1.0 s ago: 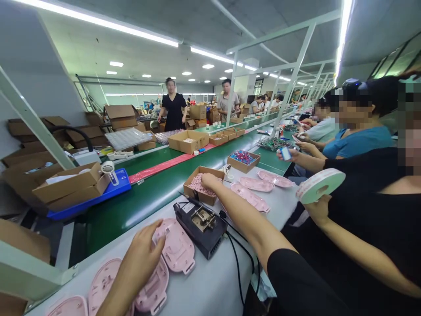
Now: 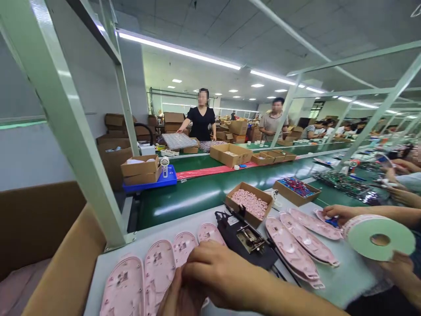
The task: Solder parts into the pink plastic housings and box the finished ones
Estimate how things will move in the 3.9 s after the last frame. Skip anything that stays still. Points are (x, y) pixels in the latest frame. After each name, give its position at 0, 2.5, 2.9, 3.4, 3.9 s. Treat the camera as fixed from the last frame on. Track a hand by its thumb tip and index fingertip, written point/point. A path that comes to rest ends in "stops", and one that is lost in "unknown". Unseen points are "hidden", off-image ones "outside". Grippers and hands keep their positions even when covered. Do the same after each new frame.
small pink plastic parts: hidden (188, 292) (181, 298) (177, 304) outside
left hand: (177, 270)/(190, 265) (185, 298)/(178, 277) (180, 310)/(172, 288) (177, 303)/(181, 299) outside
right hand: (197, 271)/(184, 270) (189, 313)/(177, 294) (188, 307)/(183, 300) (183, 248)/(180, 249) (182, 255)/(182, 256)

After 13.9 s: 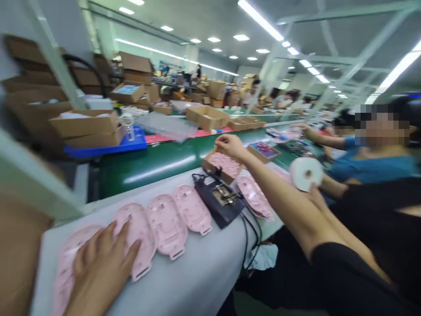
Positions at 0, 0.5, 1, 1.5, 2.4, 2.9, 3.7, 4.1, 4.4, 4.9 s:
black soldering iron: (227, 187) (227, 187) (227, 187) (227, 187) (227, 187) (227, 187) (227, 187) (229, 182) (230, 177) (240, 174)
left hand: (138, 242)/(131, 225) (88, 302)/(94, 286) (81, 284)/(76, 264) (81, 278)/(80, 259) (85, 280)/(89, 256) (84, 278)/(89, 253) (71, 284)/(83, 250) unknown
right hand: (217, 144)/(216, 145) (75, 258)/(72, 261) (84, 252)/(82, 257) (84, 251)/(77, 255) (89, 248)/(75, 246) unknown

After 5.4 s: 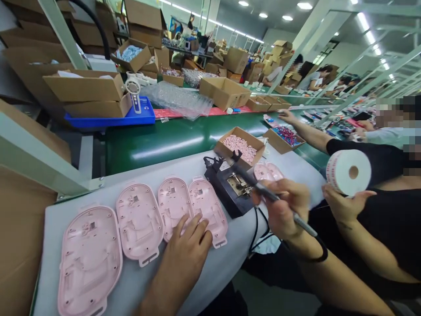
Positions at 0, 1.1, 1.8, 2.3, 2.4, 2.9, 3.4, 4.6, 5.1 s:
black soldering iron: (270, 195) (242, 218) (241, 221) (240, 218) (240, 215) (213, 219) (210, 219) (206, 217) (197, 219)
left hand: (208, 239)/(210, 235) (209, 235)/(214, 222) (208, 236)/(214, 223) (208, 233)/(213, 222) (208, 233)/(213, 223) (209, 235)/(212, 226) (211, 236)/(214, 225) (209, 234)/(212, 222) (203, 239)/(211, 223)
right hand: (266, 203)/(258, 180) (233, 215)/(222, 207) (230, 217)/(219, 211) (231, 215)/(219, 210) (234, 214)/(221, 209) (204, 217)/(193, 207) (201, 217)/(190, 209) (197, 216)/(188, 210) (189, 222)/(179, 212)

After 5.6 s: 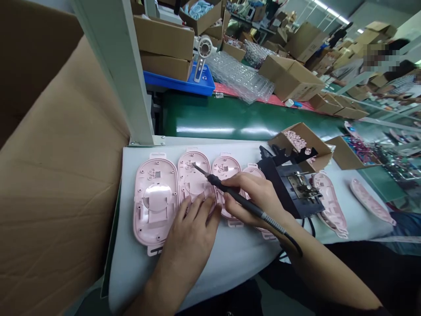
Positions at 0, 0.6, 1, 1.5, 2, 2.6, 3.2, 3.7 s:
black soldering iron: (237, 197) (232, 196) (231, 197) (234, 192) (202, 215) (201, 218) stops
left hand: (213, 220)/(220, 204) (211, 217)/(218, 203) (212, 217)/(219, 203) (212, 218)/(220, 205) (206, 221)/(217, 204) (205, 221)/(218, 208) (208, 221)/(219, 205) (206, 221)/(213, 214)
right hand: (229, 193)/(225, 186) (224, 195)/(220, 186) (222, 195)/(219, 187) (227, 187)/(219, 181) (195, 212)/(183, 204) (195, 214)/(185, 207) stops

